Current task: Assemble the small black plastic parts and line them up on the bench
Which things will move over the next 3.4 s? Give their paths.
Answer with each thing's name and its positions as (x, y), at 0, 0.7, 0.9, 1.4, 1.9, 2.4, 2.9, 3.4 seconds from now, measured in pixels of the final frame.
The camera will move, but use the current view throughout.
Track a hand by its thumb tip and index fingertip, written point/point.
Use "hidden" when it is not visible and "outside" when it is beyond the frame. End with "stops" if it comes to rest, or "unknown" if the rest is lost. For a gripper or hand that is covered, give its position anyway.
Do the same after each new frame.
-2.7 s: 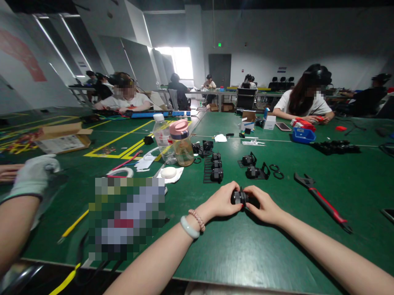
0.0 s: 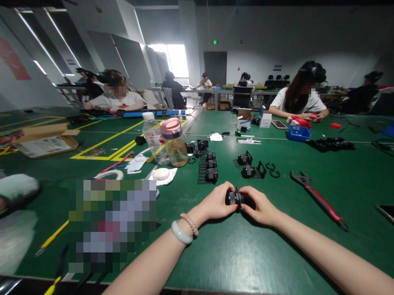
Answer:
black plastic module with bracket: (235, 198) (234, 192) (234, 191) (234, 188) (233, 182) (229, 168) (226, 162) (225, 158)
left hand: (237, 205)/(236, 195) (230, 203)/(232, 181) (230, 199)/(232, 179) (218, 186)/(224, 176) (216, 186)/(219, 169) (215, 187)/(218, 168) (214, 184)/(217, 169) (216, 183)/(213, 163)
right hand: (243, 206)/(239, 195) (235, 234)/(226, 212) (234, 235)/(227, 209) (231, 228)/(228, 203) (222, 222)/(225, 195) (218, 197)/(222, 177) (216, 190)/(218, 169) (216, 185)/(218, 166)

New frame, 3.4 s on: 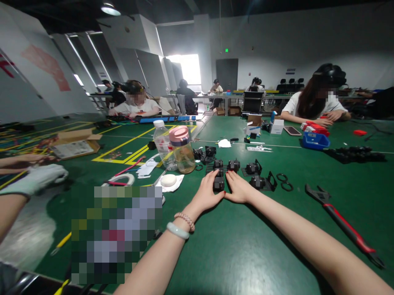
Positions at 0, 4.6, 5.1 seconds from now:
right hand: (223, 195)/(226, 173) outside (298, 216)/(293, 215)

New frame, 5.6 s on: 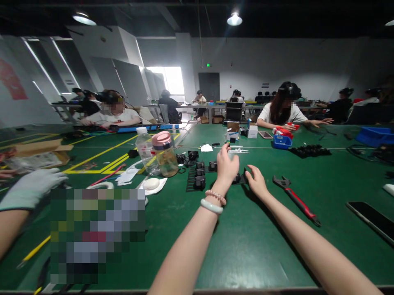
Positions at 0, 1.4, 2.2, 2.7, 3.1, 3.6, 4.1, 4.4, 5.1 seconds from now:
black plastic module: (237, 178) (226, 184) (226, 183) (226, 185) (223, 188) (222, 189) (222, 190) (225, 193) (226, 193)
black L-shaped bracket: (245, 177) (236, 184) (237, 182) (235, 183) (234, 187) (233, 189) (232, 191) stops
left hand: (234, 157)/(230, 145) (228, 191)/(226, 173) (227, 190)/(226, 172) (227, 192)/(226, 175) (225, 196)/(224, 177) (225, 197)/(225, 178) (226, 197)/(225, 185) (230, 200)/(227, 188) (232, 202)/(227, 190)
right hand: (248, 172)/(247, 166) (237, 194)/(237, 172) (238, 189)/(237, 172) (238, 191)/(236, 173) (237, 195)/(233, 177) (236, 195)/(232, 179) (236, 198)/(232, 179) (235, 200)/(231, 182) (238, 201)/(230, 185)

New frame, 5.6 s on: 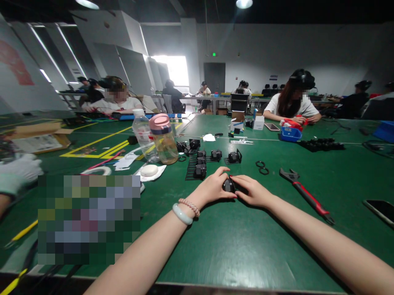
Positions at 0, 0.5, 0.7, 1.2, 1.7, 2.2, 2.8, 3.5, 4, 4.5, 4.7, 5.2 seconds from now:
black plastic ring nut: (263, 170) (263, 170) (263, 170) (263, 170) (263, 170) hidden hidden hidden (248, 177) (237, 183) stops
left hand: (236, 198)/(231, 182) (236, 197)/(233, 173) (236, 199)/(232, 171) (237, 197)/(233, 180) stops
right hand: (238, 194)/(230, 179) (236, 192)/(229, 180) (236, 192)/(229, 180) (236, 192)/(228, 180) (240, 188)/(235, 172) (260, 171)/(265, 165) (262, 171)/(269, 167) (262, 171)/(267, 167) (249, 180)/(247, 165) (241, 191)/(234, 173) (239, 193)/(234, 174) (240, 194)/(234, 176)

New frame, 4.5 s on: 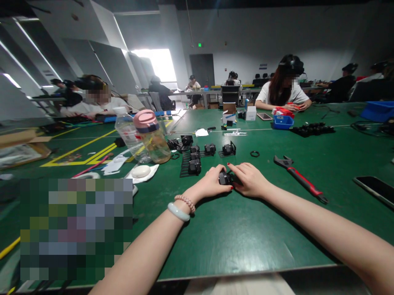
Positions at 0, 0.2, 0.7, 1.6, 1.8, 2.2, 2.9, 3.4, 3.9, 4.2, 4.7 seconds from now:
right hand: (236, 183)/(228, 165) (235, 185)/(228, 166) (235, 185)/(228, 169) (235, 186)/(228, 170) (234, 186)/(228, 172) (234, 186)/(228, 172) (233, 186)/(228, 173) stops

